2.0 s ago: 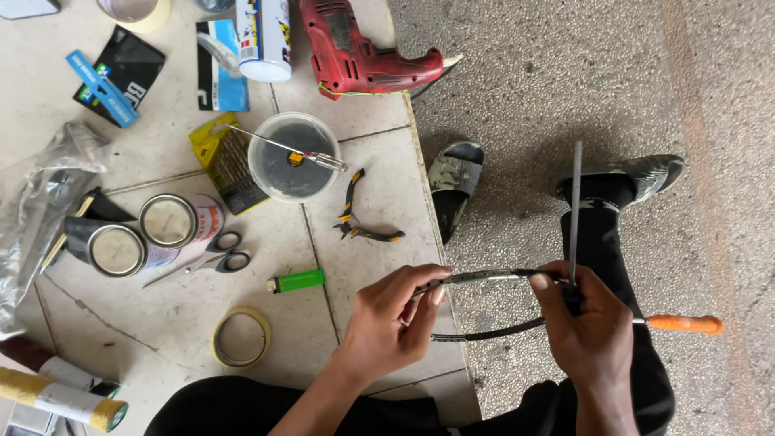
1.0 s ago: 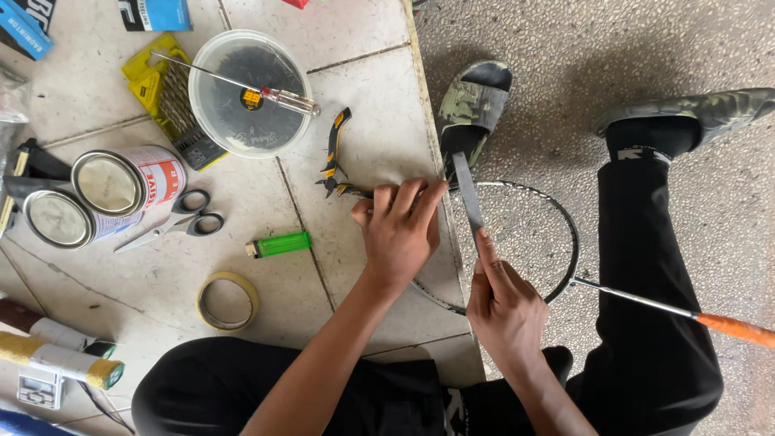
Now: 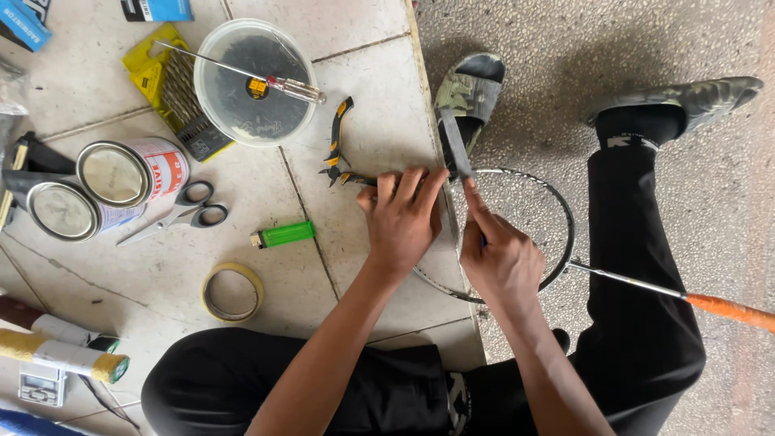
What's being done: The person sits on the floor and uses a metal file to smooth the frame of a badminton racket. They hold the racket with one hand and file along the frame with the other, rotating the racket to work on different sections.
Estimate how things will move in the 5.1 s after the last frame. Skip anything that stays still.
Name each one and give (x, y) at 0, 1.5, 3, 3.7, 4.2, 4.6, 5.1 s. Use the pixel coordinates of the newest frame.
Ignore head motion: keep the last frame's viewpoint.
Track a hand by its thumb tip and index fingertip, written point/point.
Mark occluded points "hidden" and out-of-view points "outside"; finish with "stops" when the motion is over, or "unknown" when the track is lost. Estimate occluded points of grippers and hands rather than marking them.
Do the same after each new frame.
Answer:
metal file with blue handle: (464, 170) (470, 198) (554, 174) (288, 207) (264, 231) stops
badminton racket with orange grip: (569, 263) (570, 266) (511, 114) (481, 129) stops
left hand: (420, 183)/(442, 175) (429, 184)/(448, 176) (384, 76)/(386, 59) (185, 365)/(171, 350) (79, 402)/(109, 312) outside/(81, 373) outside
right hand: (482, 215)/(466, 183) (485, 243)/(468, 211) (555, 235)/(578, 195) (320, 240)/(316, 210) outside/(101, 421) outside/(3, 296) outside

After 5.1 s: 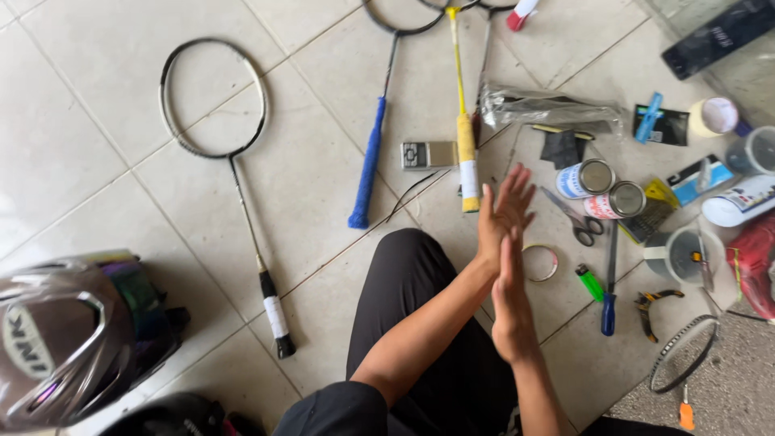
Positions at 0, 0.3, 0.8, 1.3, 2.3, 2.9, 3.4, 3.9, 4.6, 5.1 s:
badminton racket with blue grip: (387, 75) (387, 75) (392, 68) (419, 69) (559, 262) (545, 257) (427, 126) (364, 68) (357, 87) (357, 87)
black and white badminton racket: (231, 159) (231, 159) (231, 159) (231, 159) (231, 159) (231, 159) (231, 159) (231, 159) (230, 156) (243, 128)
left hand: (485, 187)/(521, 165) (455, 175)/(481, 160) (385, 193)/(371, 177) (441, 205)/(438, 182) (499, 200)/(518, 195) (476, 190)/(497, 178) (416, 174)/(412, 161) (380, 169)/(378, 164) (253, 261)/(240, 252) (313, 245)/(297, 228)
right hand: (501, 284)/(509, 239) (475, 181)/(489, 153) (388, 193)/(407, 172) (435, 177)/(443, 160) (573, 355)/(580, 372) (560, 352)/(572, 369) (464, 253)/(477, 239) (405, 171)/(416, 155) (267, 229)/(273, 206) (292, 224)/(292, 203)

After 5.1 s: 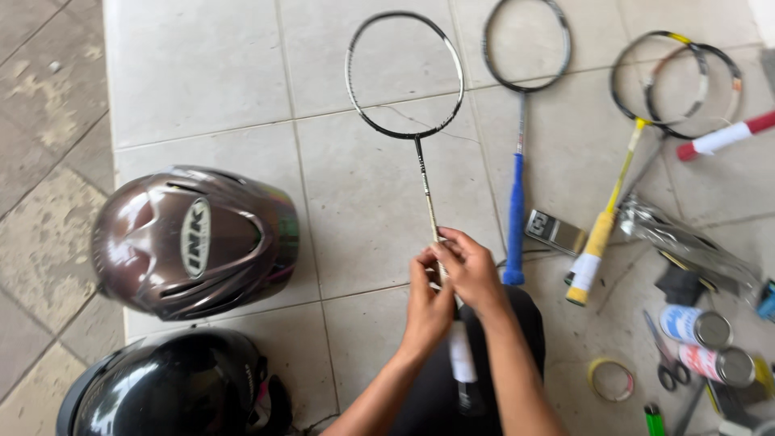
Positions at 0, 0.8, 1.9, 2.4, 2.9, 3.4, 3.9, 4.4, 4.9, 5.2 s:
metal file with blue handle: (690, 409) (690, 409) (690, 409) (690, 409) (690, 409) (690, 409) (690, 409) (690, 409) (691, 435) (667, 420)
black and white badminton racket: (418, 139) outside outside outside outside outside outside outside outside outside
left hand: (452, 276)/(442, 254) (728, 378)/(747, 374) outside outside outside outside outside outside outside outside
right hand: (436, 246)/(439, 226) outside outside outside outside outside outside outside outside outside

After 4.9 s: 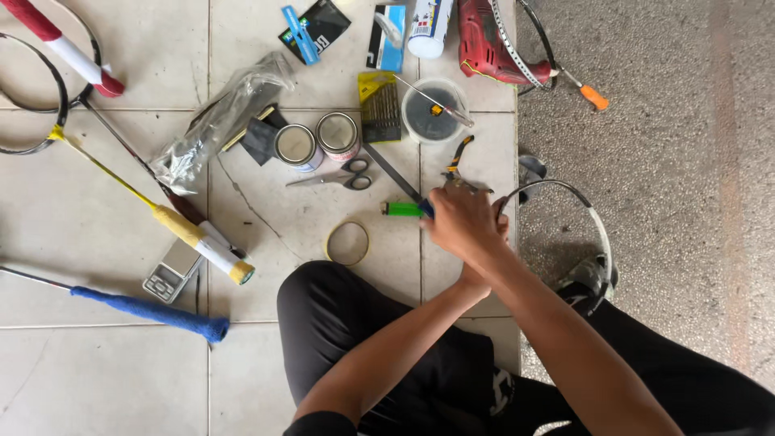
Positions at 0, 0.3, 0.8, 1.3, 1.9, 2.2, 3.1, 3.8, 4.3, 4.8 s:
metal file with blue handle: (402, 183) (406, 178) (584, 172) (585, 210) (609, 215) (592, 236) (535, 214) (540, 189) (543, 207) (550, 226)
black and white badminton racket: (587, 311) (590, 312) (575, 323) (557, 336) (568, 327) (567, 315) (560, 294) (562, 301) stops
left hand: (484, 208)/(487, 180) (498, 207)/(498, 187) (500, 226)/(499, 211) (504, 232)/(510, 213) (526, 226)/(527, 221) (528, 223)/(525, 217) stops
right hand: (424, 220)/(438, 204) (432, 214)/(436, 199) (574, 204)/(599, 214) (561, 228)/(580, 255) (599, 241)/(595, 256) (590, 280)/(591, 249) (546, 254)/(534, 226) (550, 226)/(539, 200) (552, 247)/(540, 221) (560, 269)/(548, 241)

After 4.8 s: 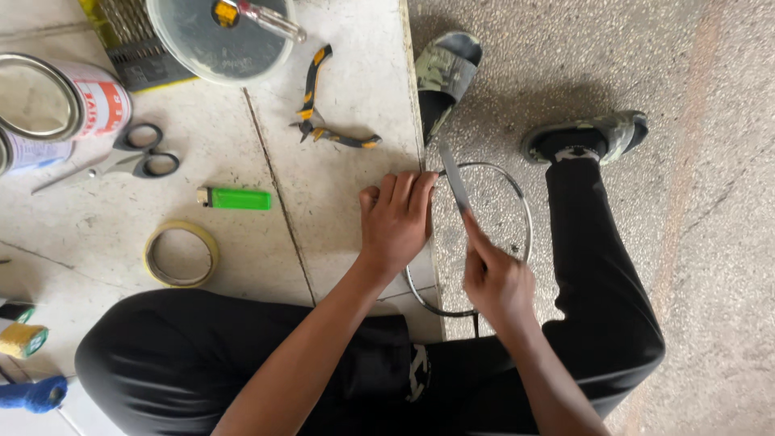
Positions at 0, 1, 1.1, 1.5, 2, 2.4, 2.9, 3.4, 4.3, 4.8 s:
metal file with blue handle: (461, 199) (487, 191) (470, 207) (495, 161) (484, 155) (459, 140) (458, 146) (460, 158) (542, 153) (580, 177)
black and white badminton racket: (475, 314) (476, 319) (475, 319) (477, 318) (479, 327) (479, 325) (478, 321) (476, 326) (481, 316) (491, 303)
left hand: (429, 186)/(432, 177) (428, 187)/(431, 176) (428, 188)/(431, 177) (431, 188)/(431, 178) (431, 192)/(431, 181) (433, 190)/(433, 179) (431, 188)/(431, 178) (431, 188)/(432, 178) (441, 205)/(452, 189) (495, 222)/(455, 230)
right hand: (481, 246)/(462, 212) (497, 239)/(487, 205) (480, 248)/(471, 220) (505, 214)/(494, 174) (496, 213)/(484, 175) (473, 188)/(460, 154) (473, 192)/(462, 158) (469, 207)/(458, 171) (526, 183)/(516, 195) (551, 219)/(536, 216)

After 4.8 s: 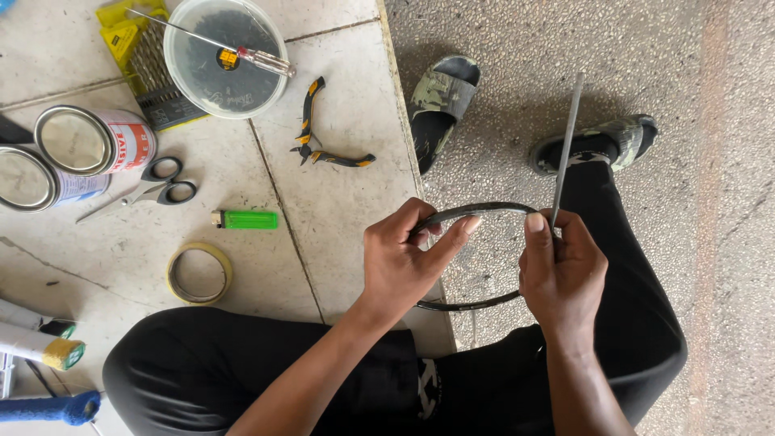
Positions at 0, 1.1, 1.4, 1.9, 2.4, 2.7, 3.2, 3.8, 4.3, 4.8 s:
metal file with blue handle: (563, 176) (498, 277) (453, 181) (528, 291) (636, 280) (606, 371) (621, 388) (618, 281) (560, 372) (585, 408)
black and white badminton racket: (482, 304) (491, 341) (453, 331) (476, 326) (528, 365) (534, 341) (561, 372) (575, 395) (599, 367) (523, 367)
left hand: (476, 222)/(441, 233) (449, 285)/(466, 241) (428, 260)/(443, 219) (430, 264)/(445, 231) (488, 333)/(508, 291) (502, 352)/(523, 302) outside/(534, 391) outside/(493, 420) (497, 408)/(460, 386) (444, 377)/(409, 366)
right hand: (538, 218)/(526, 218) (514, 324)/(510, 302) (476, 243)/(474, 213) (527, 353)/(543, 325) (619, 385)/(657, 339) outside/(632, 420) outside (605, 402)/(640, 352) outside/(580, 427) outside

